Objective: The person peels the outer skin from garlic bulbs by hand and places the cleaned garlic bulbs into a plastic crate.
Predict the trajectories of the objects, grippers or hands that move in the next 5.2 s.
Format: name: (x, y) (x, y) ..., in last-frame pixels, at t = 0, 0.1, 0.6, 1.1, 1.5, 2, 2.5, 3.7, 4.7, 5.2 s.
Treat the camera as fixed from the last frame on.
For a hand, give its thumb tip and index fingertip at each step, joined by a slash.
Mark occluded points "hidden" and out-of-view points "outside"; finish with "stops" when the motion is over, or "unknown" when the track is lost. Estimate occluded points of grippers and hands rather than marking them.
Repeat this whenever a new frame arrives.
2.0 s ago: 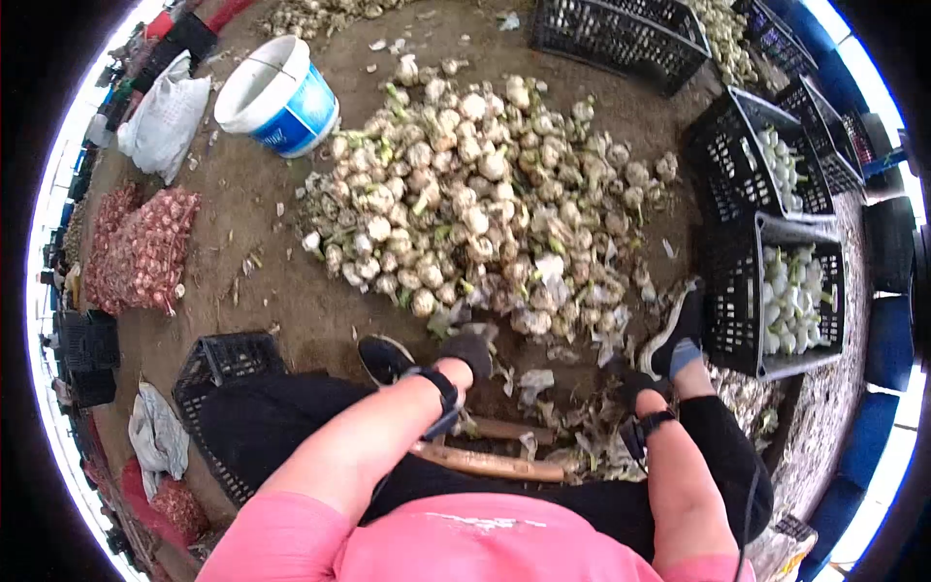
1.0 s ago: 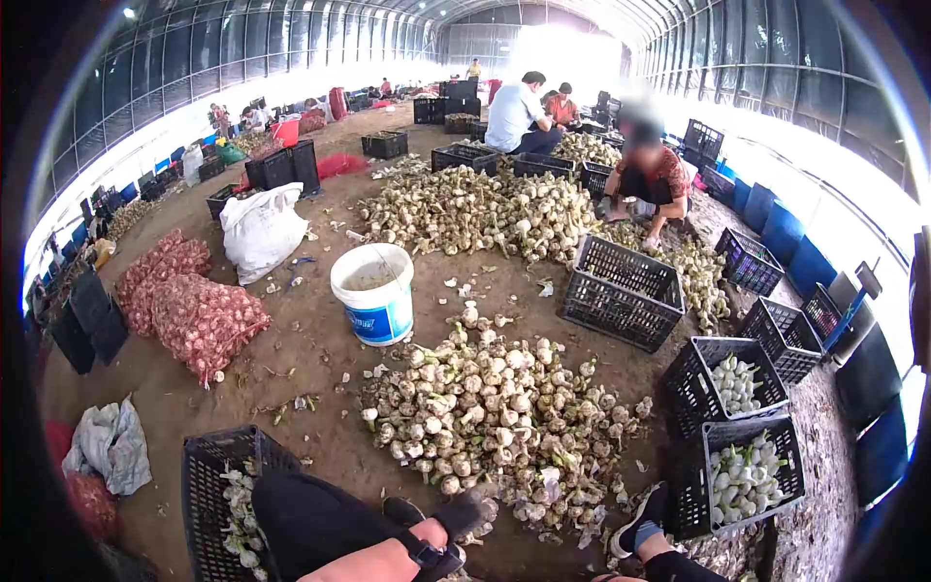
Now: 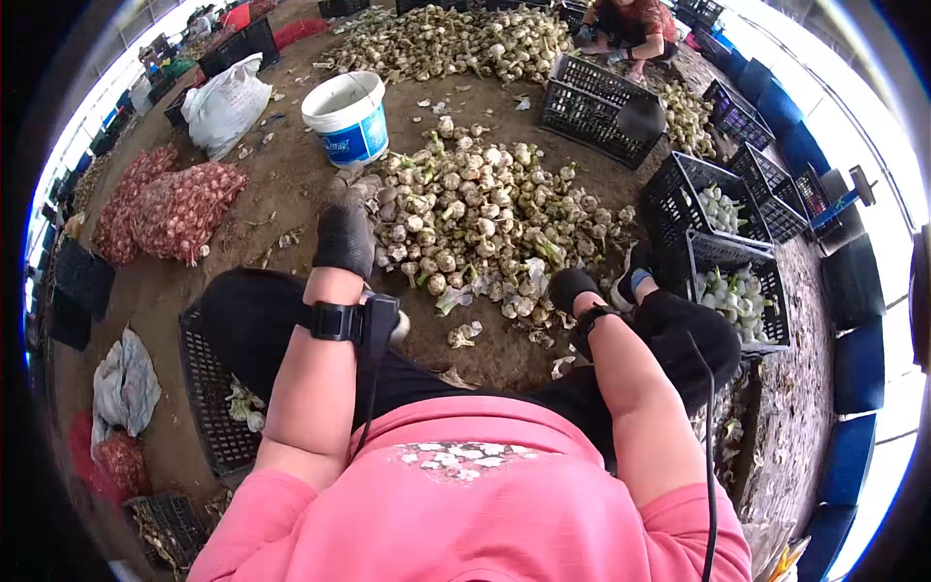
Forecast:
large garlic bulb with green stem: hidden hidden hidden hidden (467, 211) (472, 233) (467, 247) (524, 263) (510, 264) (534, 285)
left hand: (362, 180)/(366, 169) (360, 182)/(363, 170) (466, 276)/(468, 270) (447, 279)/(451, 277) (457, 242)/(464, 240) (446, 238)/(456, 224) (457, 238)/(463, 233) (486, 301)/(484, 286) (510, 285)/(501, 250) (513, 297)/(534, 280)
right hand: (550, 295)/(555, 296) (534, 300)/(540, 297) (526, 177)/(531, 167) (527, 158)/(530, 151) (489, 196)/(474, 192) (472, 250)/(482, 219) (462, 265)/(472, 231) (544, 254)/(528, 247) (520, 282)/(528, 279) (537, 293)/(530, 283)

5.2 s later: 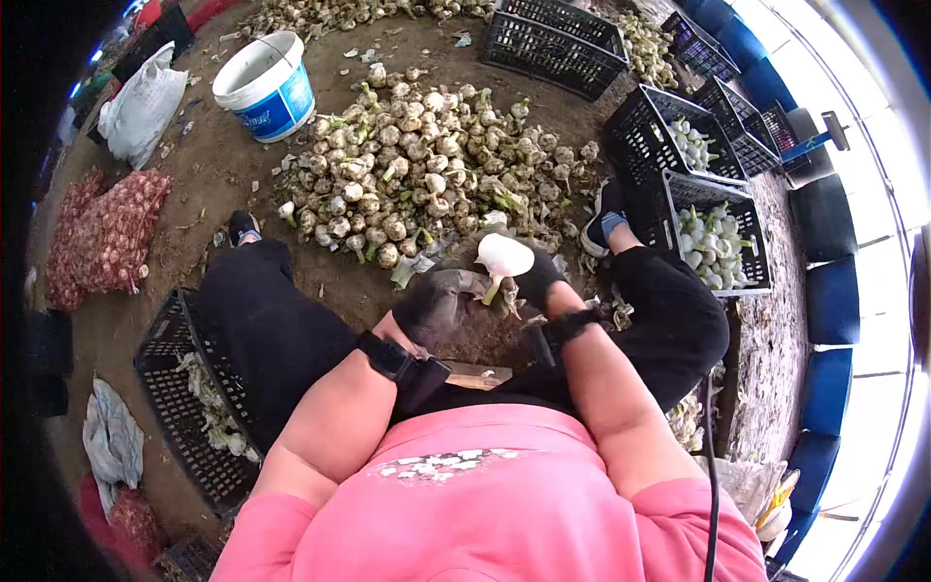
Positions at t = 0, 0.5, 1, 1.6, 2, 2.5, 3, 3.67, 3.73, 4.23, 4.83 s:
large garlic bulb with green stem: (503, 256) (736, 218) hidden hidden hidden hidden hidden hidden hidden hidden hidden
garlic bulb with long green stem: hidden hidden (356, 127) (415, 219) (463, 249) (478, 238) (510, 233) (475, 231) (474, 231) (505, 259) hidden
left hand: (483, 282)/(505, 257) (466, 264)/(467, 240) (382, 238)/(374, 216) (418, 222)/(428, 207) (445, 234)/(448, 216) (447, 242)/(465, 205) (458, 257)/(456, 246) (474, 270)/(468, 215) (468, 274)/(467, 220) (484, 298)/(509, 234) (463, 260)/(463, 230)
right hand: (506, 260)/(496, 248) (697, 209)/(684, 199) (358, 132)/(354, 120) (451, 183)/(444, 169) (460, 260)/(461, 220) (483, 248)/(483, 217) (534, 210)/(503, 215) (480, 256)/(499, 256) (481, 254)/(493, 257) (490, 270)/(486, 253) (685, 185)/(669, 183)

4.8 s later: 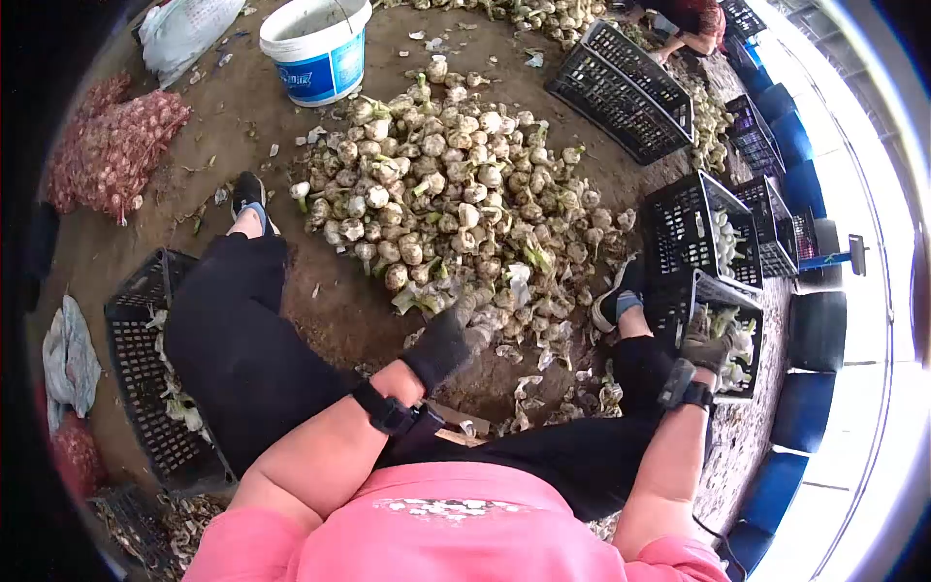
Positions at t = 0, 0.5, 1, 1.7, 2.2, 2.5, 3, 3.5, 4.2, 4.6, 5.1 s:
pinkish garlic bulb with green stem: hidden (493, 171) (486, 295) (522, 334) (533, 338) (545, 333) (511, 320) (525, 332) (529, 336) (539, 346) hidden
left hand: (486, 332)/(493, 295) (449, 318)/(452, 287) (464, 285)/(474, 284) (492, 335)/(508, 302) (490, 347)/(521, 341) (492, 335)/(479, 298) (501, 352)/(498, 300) (516, 367)/(528, 329) (516, 374)/(535, 373) (501, 374)/(517, 325) (464, 355)/(474, 327)
right hand: (718, 306)/(703, 295) (479, 177)/(499, 166) (496, 298)/(493, 256) (517, 353)/(540, 312) (516, 341)/(524, 321) (551, 337)/(553, 315) (510, 339)/(523, 343) (506, 339)/(508, 322) (514, 325)/(513, 317) (554, 323)/(545, 310) (588, 224)/(590, 216)

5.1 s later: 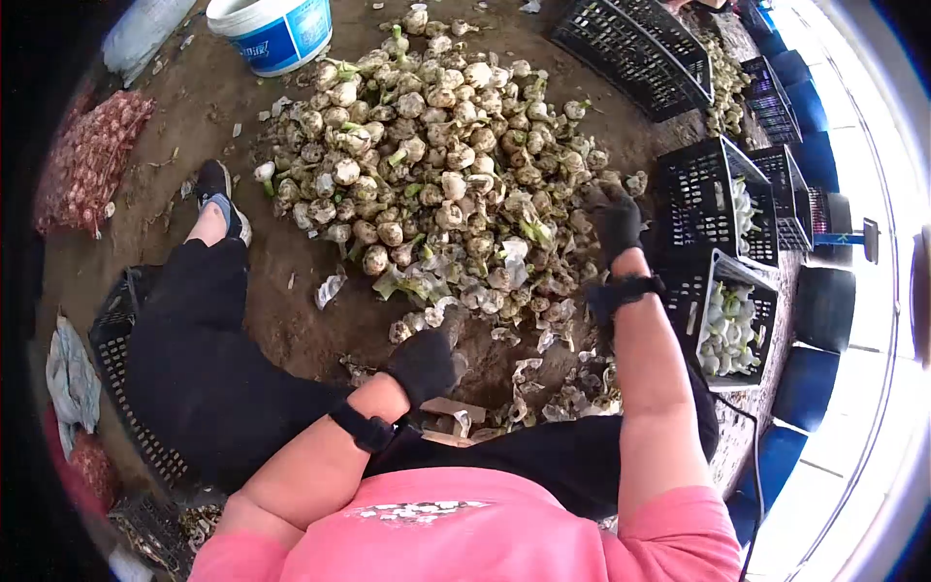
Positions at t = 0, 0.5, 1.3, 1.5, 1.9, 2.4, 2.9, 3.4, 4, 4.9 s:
small garlic bulb with thin stem: (607, 189) (502, 206) (497, 369) (514, 372) (514, 380) (502, 375) (514, 372) (519, 376) (522, 370) (502, 347)
left hand: (451, 357)/(462, 322) (446, 293)/(448, 270) (479, 355)/(496, 329) (486, 374)/(505, 328) (496, 354)/(515, 343) (493, 354)/(509, 341) (499, 361)/(509, 328) (489, 378)/(528, 355) (514, 389)/(532, 342) (483, 389)/(507, 338)
right hand: (595, 194)/(598, 184) (495, 224)/(506, 193) (491, 387)/(504, 343) (500, 389)/(526, 349) (529, 389)/(521, 348) (487, 393)/(504, 347) (510, 385)/(542, 350) (540, 366)/(524, 341) (548, 367)/(536, 344) (520, 345)/(522, 342)

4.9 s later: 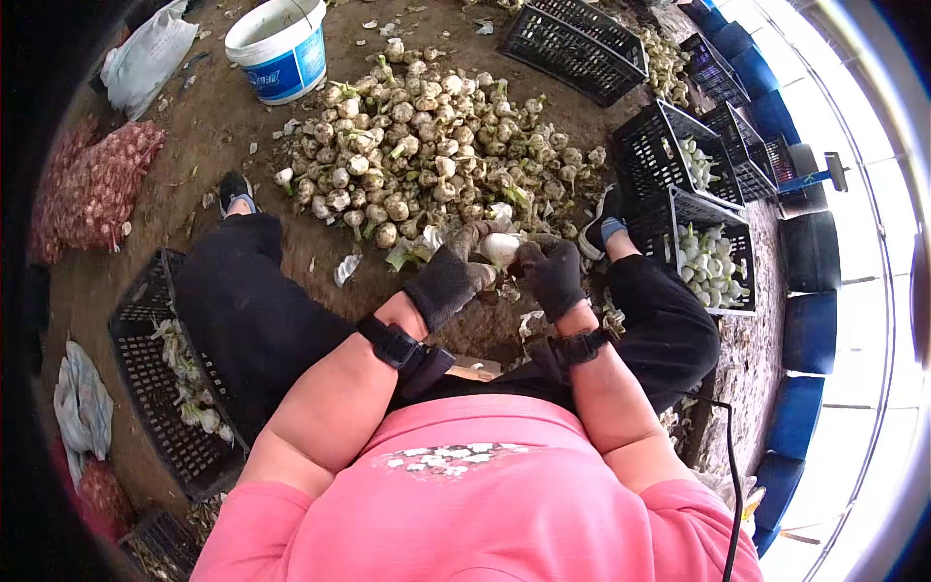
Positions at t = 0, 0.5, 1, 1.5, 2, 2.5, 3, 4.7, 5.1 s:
small garlic bulb with thin stem: (500, 247) (505, 241) (505, 259) (495, 247) (492, 245) (512, 266) (602, 249) hidden hidden
small garlic bulb with thin stem: hidden hidden hidden hidden hidden hidden hidden (550, 257) (527, 270)
left hand: (490, 273)/(502, 229) (496, 270)/(513, 231) (493, 281)/(515, 247) (497, 264)/(506, 243) (488, 262)/(491, 238) (497, 289)/(523, 262) (523, 310)/(530, 305) (494, 268)/(495, 257) (519, 255)/(525, 247)
right hand: (515, 250)/(517, 254) (529, 254)/(526, 249) (533, 241)/(539, 238) (515, 261)/(523, 248) (510, 262)/(520, 255) (540, 225)/(551, 221) (610, 248)/(604, 238) (536, 274)/(555, 240) (518, 286)/(530, 246)

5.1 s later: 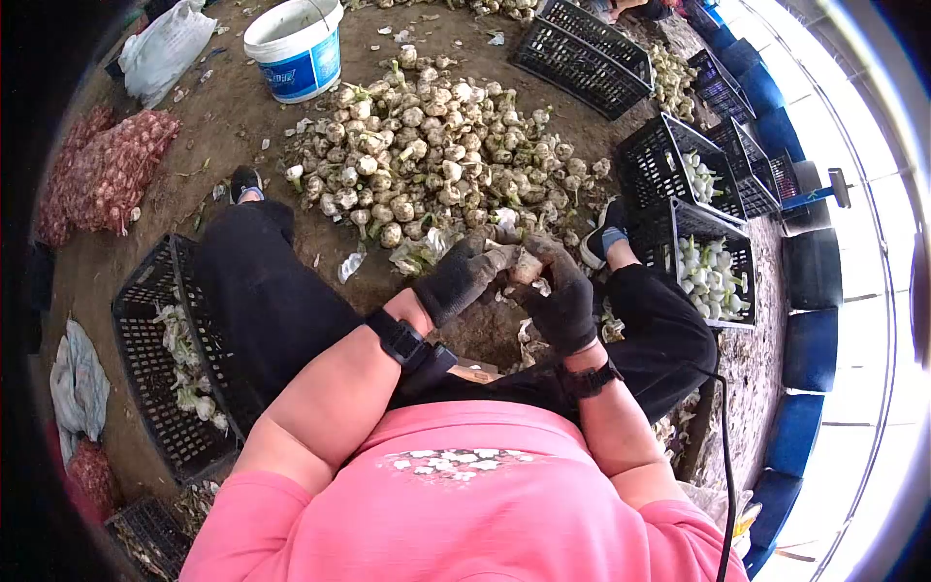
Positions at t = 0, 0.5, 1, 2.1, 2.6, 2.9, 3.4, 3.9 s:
small garlic bulb with thin stem: (525, 266) (531, 260) (536, 274) (510, 252) (515, 259) (548, 287) (686, 256) hidden
left hand: (517, 251)/(524, 245) (513, 263)/(523, 236) (515, 283)/(548, 264) (511, 280)/(514, 250) (504, 283)/(517, 249) (524, 303)/(548, 268) (491, 302)/(498, 274) (481, 273)/(486, 256)
right hand: (516, 283)/(529, 244) (527, 271)/(541, 238) (527, 276)/(529, 255) (521, 264)/(537, 267) (525, 277)/(520, 271) (495, 289)/(499, 271) (687, 253)/(679, 239) (553, 205)/(561, 192)

